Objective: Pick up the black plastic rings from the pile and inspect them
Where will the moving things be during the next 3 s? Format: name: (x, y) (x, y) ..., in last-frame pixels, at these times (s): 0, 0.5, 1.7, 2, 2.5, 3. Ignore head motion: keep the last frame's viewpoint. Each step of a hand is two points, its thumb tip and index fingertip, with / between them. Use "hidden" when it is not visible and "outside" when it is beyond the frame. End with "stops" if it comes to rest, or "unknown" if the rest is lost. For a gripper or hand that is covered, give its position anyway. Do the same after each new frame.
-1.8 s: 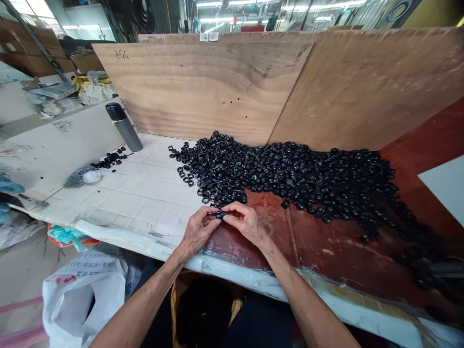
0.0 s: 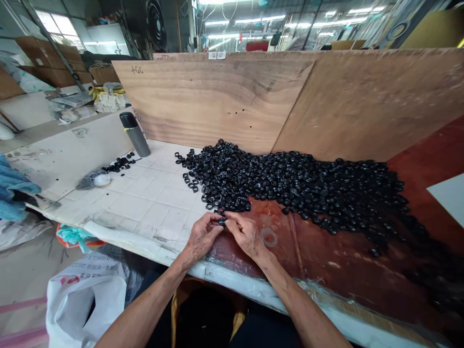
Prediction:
black plastic ring: (221, 221) (222, 221) (221, 221) (221, 223) (227, 243) hidden
small black plastic piece: (223, 221) (224, 220) (224, 220) (223, 223) (229, 243) hidden
left hand: (223, 227)/(223, 219) (223, 227)/(223, 220) (225, 227)/(223, 221) (223, 229)/(224, 223) (225, 250)/(231, 244) (223, 224)/(226, 225)
right hand: (228, 221)/(225, 226) (227, 225)/(227, 226) (225, 224)/(225, 224) (225, 224)/(226, 228) (232, 218)/(236, 227) (237, 219)/(234, 215)

